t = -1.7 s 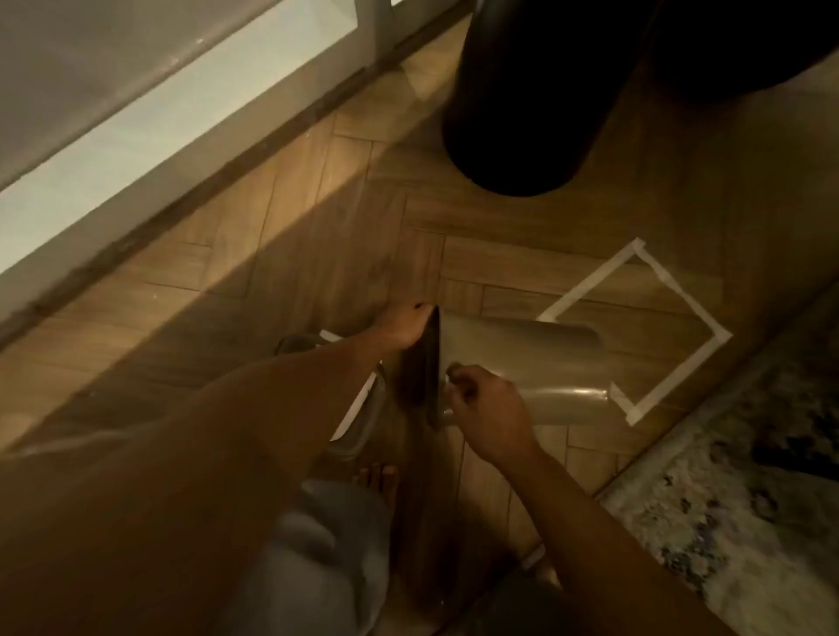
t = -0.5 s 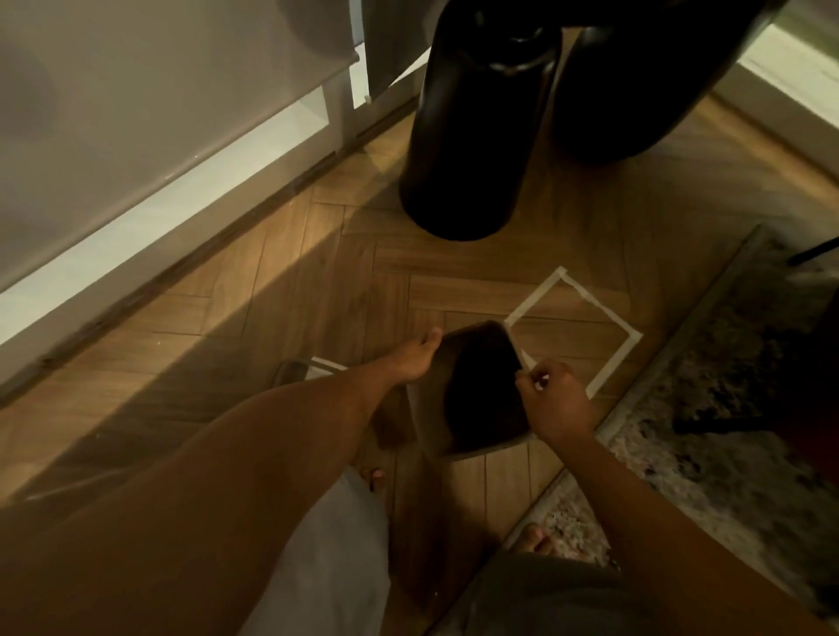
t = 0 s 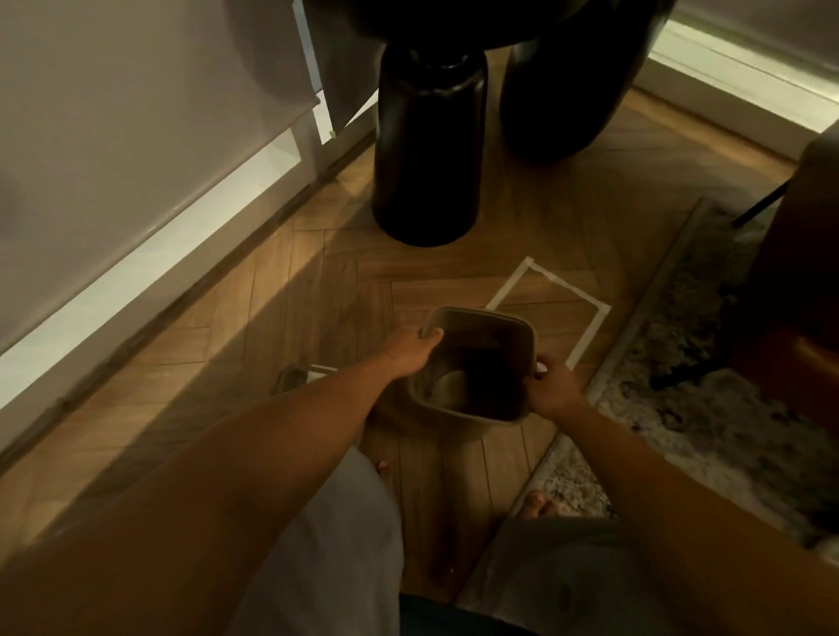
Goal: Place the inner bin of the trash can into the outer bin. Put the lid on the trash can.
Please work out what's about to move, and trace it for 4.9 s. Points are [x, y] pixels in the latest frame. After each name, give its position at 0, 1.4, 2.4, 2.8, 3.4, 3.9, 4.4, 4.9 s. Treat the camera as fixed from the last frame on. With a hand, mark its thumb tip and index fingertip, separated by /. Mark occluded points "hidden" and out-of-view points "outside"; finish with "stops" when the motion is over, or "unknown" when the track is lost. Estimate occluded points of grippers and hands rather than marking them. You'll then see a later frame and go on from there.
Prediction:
beige plastic trash bin: [475, 368] [505, 394] [494, 392] stops
beige swing lid with white flap: [308, 382] [308, 382] [308, 382] [307, 401] [310, 368] [379, 306] [507, 288] [540, 327]
left hand: [441, 326]/[440, 340] [466, 413]/[468, 344] unknown
right hand: [524, 379]/[524, 362] [513, 450]/[551, 387] [349, 376]/[359, 356] [338, 410]/[342, 390] [340, 361]/[351, 357] [439, 283]/[447, 264] [450, 312]/[457, 291] [546, 308]/[537, 323]

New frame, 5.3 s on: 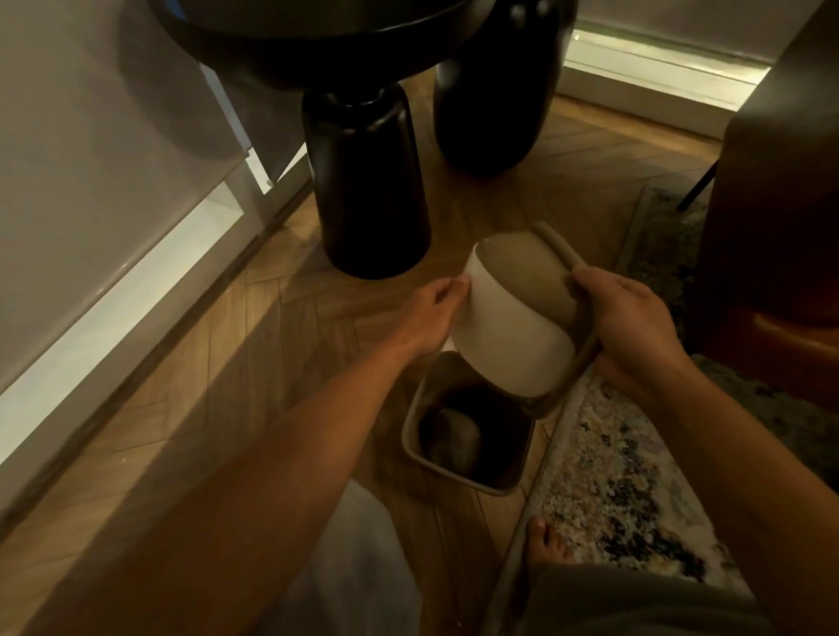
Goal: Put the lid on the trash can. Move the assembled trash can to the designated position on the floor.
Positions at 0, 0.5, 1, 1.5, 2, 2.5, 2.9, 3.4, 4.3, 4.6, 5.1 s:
beige plastic trash bin: [468, 426] [468, 426] [468, 426] [468, 426] [468, 426] [468, 426] [468, 426] [468, 426] [465, 483] [461, 480] [465, 459]
beige swing lid with white flap: [524, 317] [501, 321] [470, 375] [483, 396] [479, 406] [479, 408] [479, 406] [482, 416] [483, 425] [483, 417] [487, 394]
left hand: [466, 275]/[465, 279] [468, 303]/[458, 308] [443, 360]/[429, 350] [447, 382]/[434, 347] [443, 391]/[435, 349] [437, 399]/[432, 352] [438, 395]/[436, 353] [450, 395]/[431, 376] [451, 432]/[420, 397] [461, 428]/[422, 391] [454, 392]/[431, 373]
right hand: [571, 268]/[557, 273] [568, 292]/[555, 289] [530, 384]/[531, 407] [526, 388]/[536, 415] [512, 421]/[523, 441] [511, 426]/[518, 453] [511, 428]/[513, 455] [511, 429]/[513, 412] [485, 474]/[544, 442] [463, 473]/[541, 423] [464, 462]/[537, 409]

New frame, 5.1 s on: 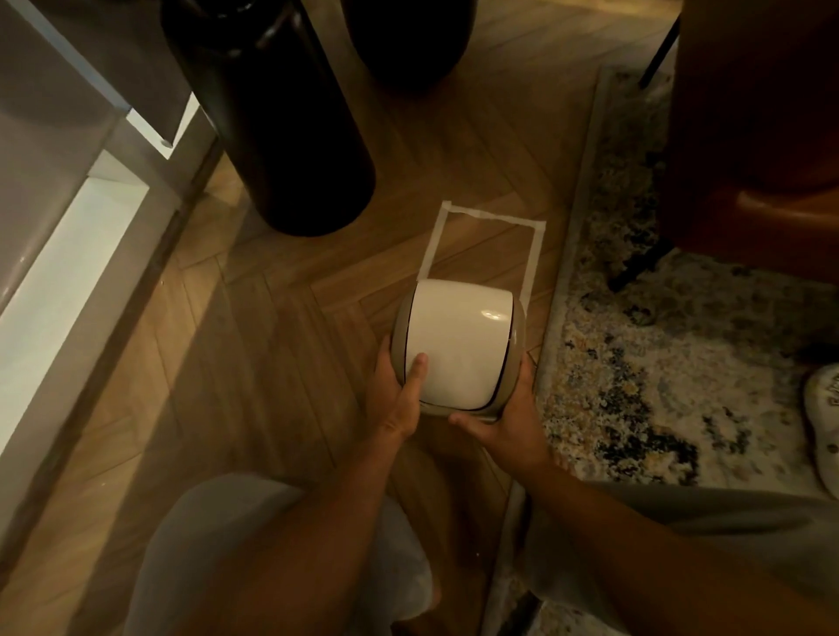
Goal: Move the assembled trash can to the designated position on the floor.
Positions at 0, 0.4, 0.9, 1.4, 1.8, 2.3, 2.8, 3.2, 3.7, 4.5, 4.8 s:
beige plastic trash bin: [450, 414] [466, 397] [479, 372] [477, 351] [477, 319] [481, 279] [484, 244] [488, 226] [492, 205] [491, 236] [490, 248]
beige swing lid with white flap: [459, 345] [474, 328] [482, 306] [482, 286] [483, 252] [489, 216] [496, 173] [498, 155] [506, 123] [505, 162] [503, 175]
left hand: [424, 349]/[397, 331] [447, 335]/[414, 314] [456, 318]/[423, 293] [465, 345]/[430, 270] [462, 312]/[430, 248] [461, 272]/[432, 212] [474, 225]/[447, 169] [469, 213]/[446, 159] [478, 177]/[457, 133] [475, 214]/[457, 173] [473, 226]/[452, 178]
right hand: [449, 418]/[518, 346] [465, 399]/[532, 327] [474, 376]/[531, 304] [493, 352]/[536, 282] [495, 319]/[534, 248] [503, 285]/[546, 224] [505, 234]/[551, 171] [511, 223]/[549, 157] [518, 186]/[551, 133] [517, 226]/[546, 183] [516, 239]/[544, 191]

